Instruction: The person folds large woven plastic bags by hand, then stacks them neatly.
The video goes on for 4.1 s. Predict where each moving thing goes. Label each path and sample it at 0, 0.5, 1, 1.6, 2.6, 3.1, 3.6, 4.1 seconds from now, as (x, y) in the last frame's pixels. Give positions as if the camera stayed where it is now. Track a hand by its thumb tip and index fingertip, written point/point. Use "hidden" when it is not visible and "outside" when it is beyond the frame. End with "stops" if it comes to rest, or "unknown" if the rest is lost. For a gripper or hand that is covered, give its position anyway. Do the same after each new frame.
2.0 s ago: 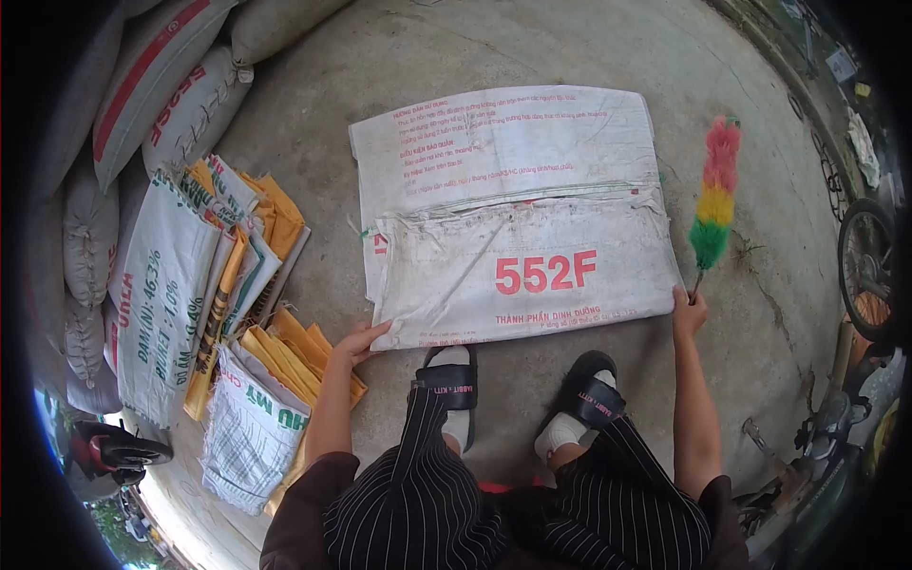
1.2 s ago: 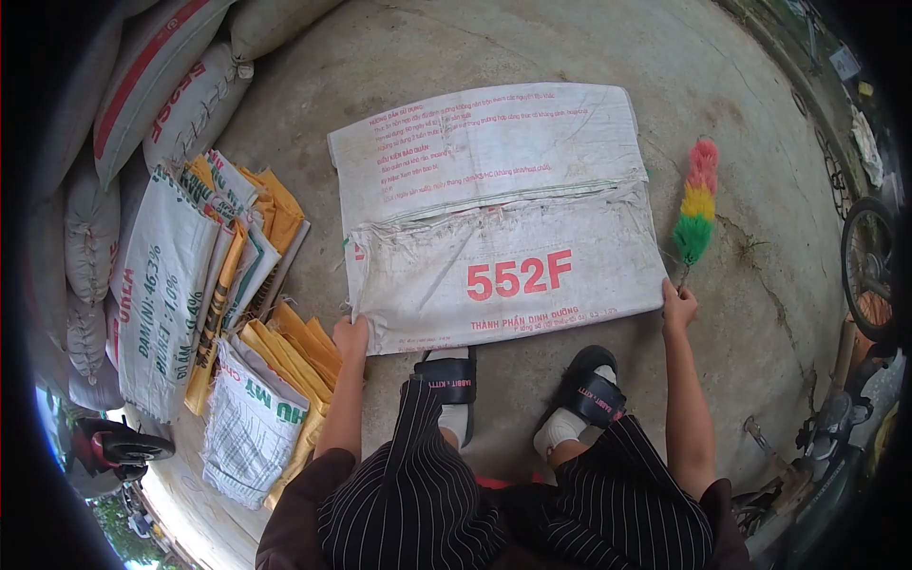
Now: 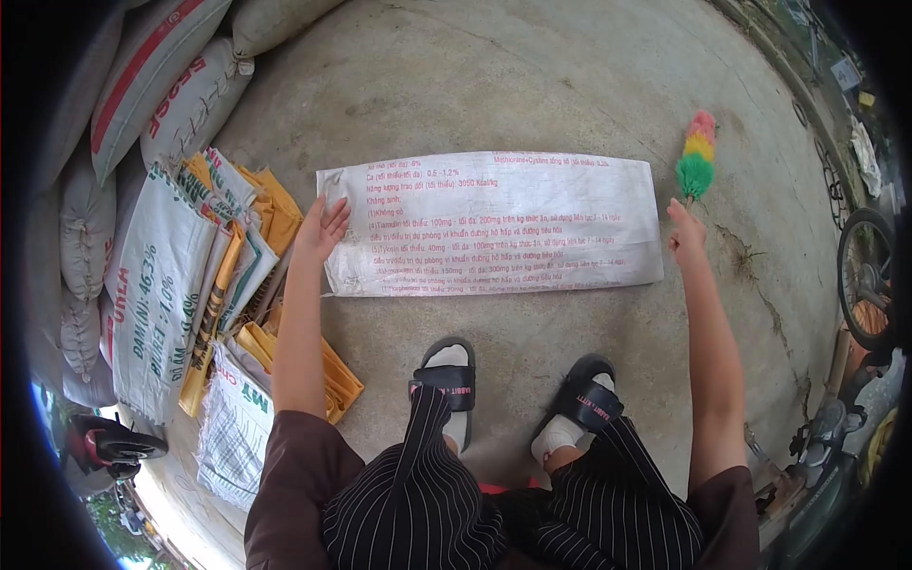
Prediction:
white woven bag with red 552F print: (492, 224) (500, 227) (502, 224) (524, 188) (548, 256) (559, 250) (563, 238) (559, 228)
pink, yellow and green feather duster: (698, 151) (690, 192) (746, 306) stops
left hand: (321, 196)/(333, 200) (353, 214)/(353, 222) (357, 222)/(341, 227) (374, 156)/(370, 160) (382, 326)/(381, 317) (548, 251)/(543, 227) (622, 225)/(619, 192) (606, 206)/(611, 190)
right hand: (673, 201)/(674, 206) (686, 269)/(689, 276) (705, 356)/(711, 361) (667, 198)/(668, 201) (689, 330)/(684, 326) (682, 352)/(673, 351) (650, 358)/(651, 353) (612, 372)/(612, 349)

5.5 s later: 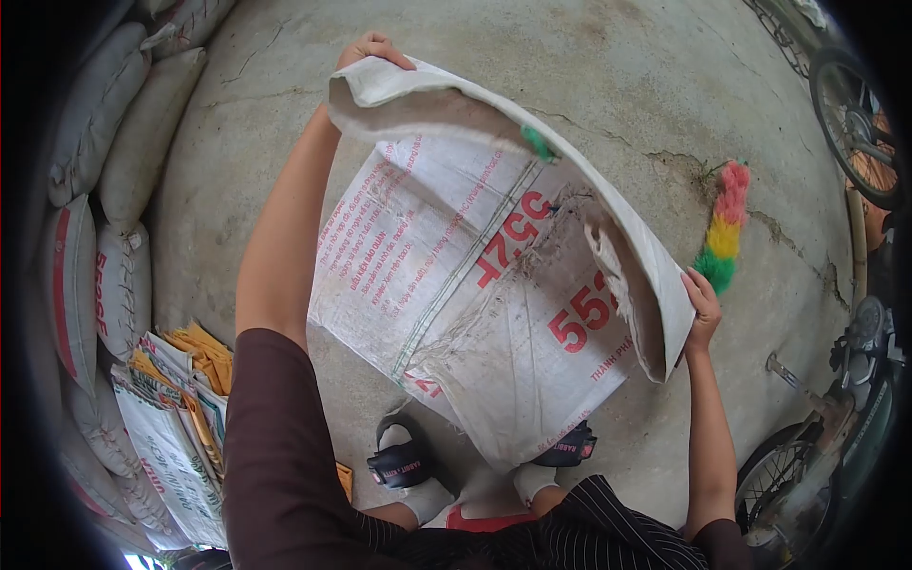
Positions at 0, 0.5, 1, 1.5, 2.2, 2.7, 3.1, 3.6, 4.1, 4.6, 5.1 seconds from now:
white woven bag with red 552F print: (492, 264) (506, 275) (498, 275) (495, 285) (498, 292) (493, 296) (492, 295) (532, 297) (538, 294) (538, 294) (539, 306)
left hand: (402, 76)/(405, 69) (420, 96)/(429, 90) (428, 116)/(416, 109) (406, 132)/(377, 120) (338, 215)/(331, 186) (292, 292)/(312, 259) (289, 300)/(313, 279) (346, 324)/(364, 309) (411, 176)/(400, 188) (387, 184)/(395, 183) (382, 221)/(389, 214)
right hand: (686, 294)/(685, 275) (677, 295)/(668, 274) (660, 299)/(657, 269) (599, 321)/(603, 277) (586, 385)/(570, 354) (592, 412)/(567, 376) (587, 403)/(576, 376) (680, 358)/(672, 340) (691, 299)/(695, 312) (675, 315)/(670, 311) (685, 323)/(680, 316)

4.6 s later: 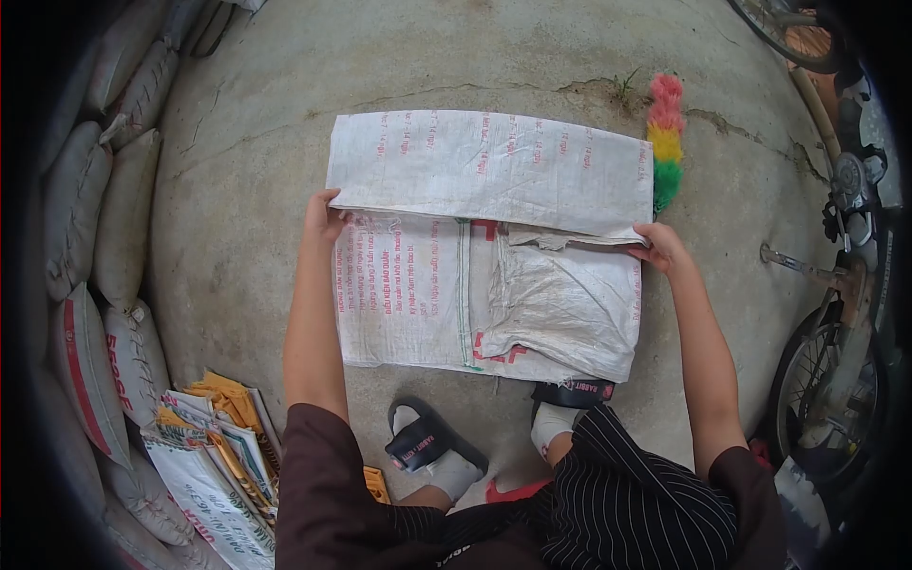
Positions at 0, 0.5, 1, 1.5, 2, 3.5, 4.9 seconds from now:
white woven bag with red 552F print: (490, 242) (492, 250) (488, 247) (498, 250) (498, 250) (498, 262) (495, 205)
left hand: (335, 188)/(342, 187) (338, 221)/(344, 214) (297, 156)/(328, 169) (350, 122)/(343, 137) (351, 143)/(348, 150) (337, 262)/(366, 243) (345, 249)/(344, 256)
right hand: (634, 224)/(631, 225) (641, 225)/(638, 224) (636, 163)/(637, 172) (652, 180)/(642, 186) (642, 159)/(645, 173) (644, 299)/(624, 277) (647, 226)/(653, 246)

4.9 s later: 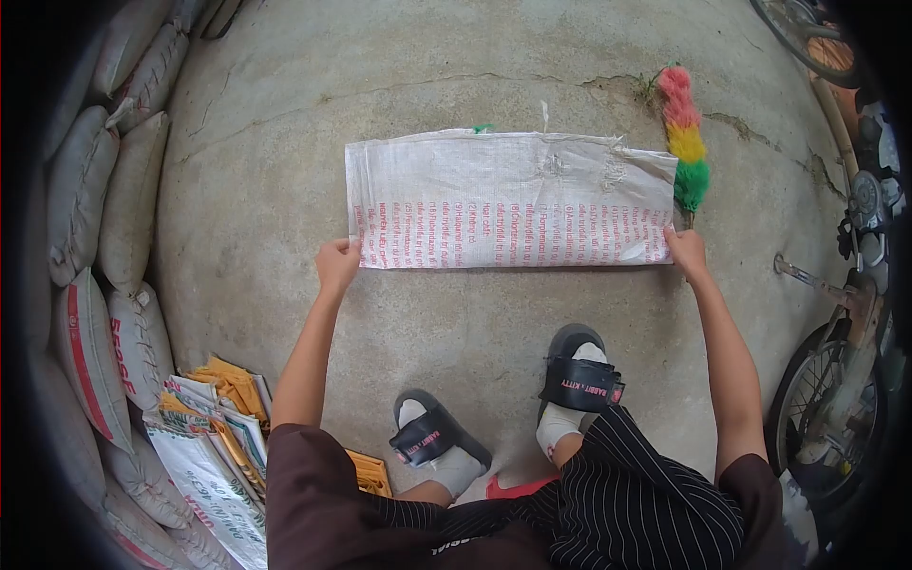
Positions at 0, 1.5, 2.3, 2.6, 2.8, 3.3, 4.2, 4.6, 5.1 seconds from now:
white woven bag with red 552F print: (513, 199) (427, 248) (420, 260) (418, 255) (443, 246) (512, 243) (510, 245) (508, 251) (512, 244)
pink, yellow and green feather duster: (685, 144) (685, 144) (685, 144) (685, 144) (687, 147) (691, 139) (518, 265) (538, 229) (519, 312)
left hand: (355, 239)/(355, 245) (434, 310)/(408, 297) (401, 297)/(394, 305) (370, 296)/(368, 295) (371, 261)/(375, 255) (443, 235)/(428, 227) (508, 277)/(461, 248) (495, 263)/(445, 241) (467, 320)/(457, 323)
right hand: (666, 230)/(670, 250) (349, 225)/(358, 240) (433, 238)/(426, 195) (639, 198)/(672, 189) (672, 246)/(687, 242) (681, 242)/(682, 236) (587, 318)/(593, 317) (598, 294)/(604, 295) (601, 324)/(610, 319)

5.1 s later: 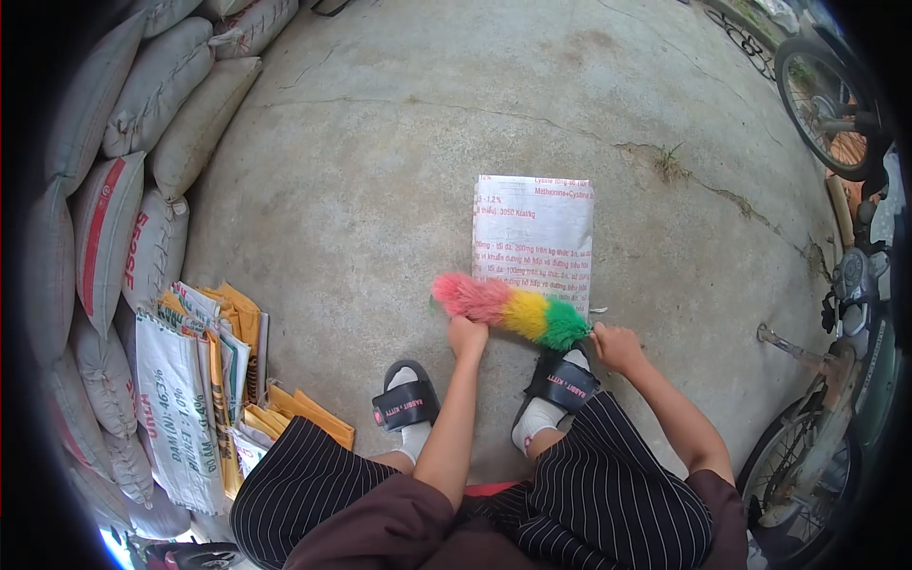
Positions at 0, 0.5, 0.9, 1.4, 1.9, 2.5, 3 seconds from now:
white woven bag with red 552F print: (533, 254) (543, 239) (557, 134) (562, 222) (566, 226) (630, 153) (701, 234)
pink, yellow and green feather duster: (524, 313) (546, 268) (735, 233) (564, 257) (597, 336) (620, 394) (692, 442)
left hand: (480, 306)/(469, 309) (493, 283)/(494, 290) (515, 236)/(519, 207) (531, 302)/(543, 286) (510, 288)/(525, 265) (505, 157)/(506, 161) (610, 232)/(623, 223)
right hand: (592, 333)/(601, 331) (621, 297)/(626, 304) (715, 317)/(700, 329) (613, 316)/(617, 324) (611, 401)/(611, 406) (620, 452)/(615, 454) (649, 487)/(635, 490)

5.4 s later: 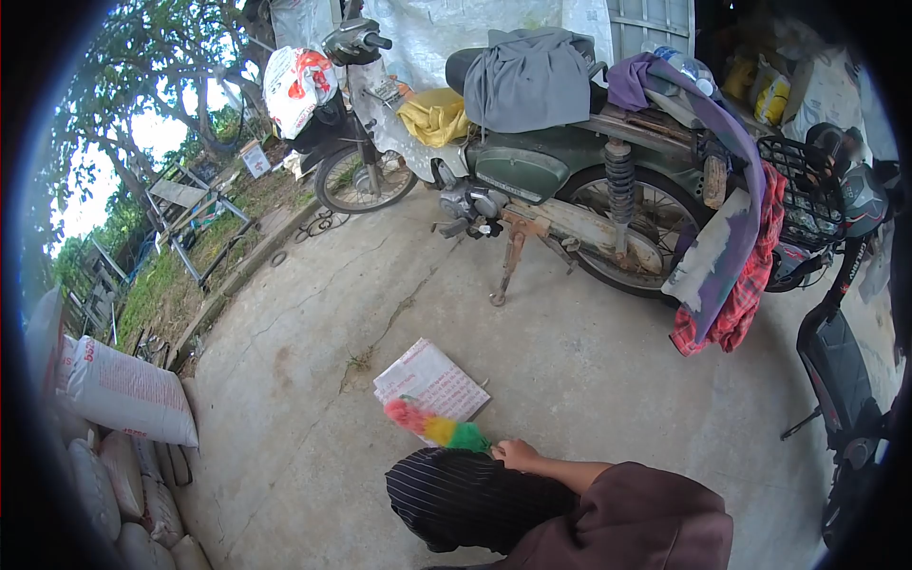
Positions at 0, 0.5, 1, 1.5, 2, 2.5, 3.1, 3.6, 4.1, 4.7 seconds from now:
pink, yellow and green feather duster: hidden hidden (428, 440) (407, 410) (296, 509) outside (328, 417) (355, 402) stops
white Dam Phu My woven bag: hidden hidden hidden hidden outside outside outside outside (343, 537) (362, 530)

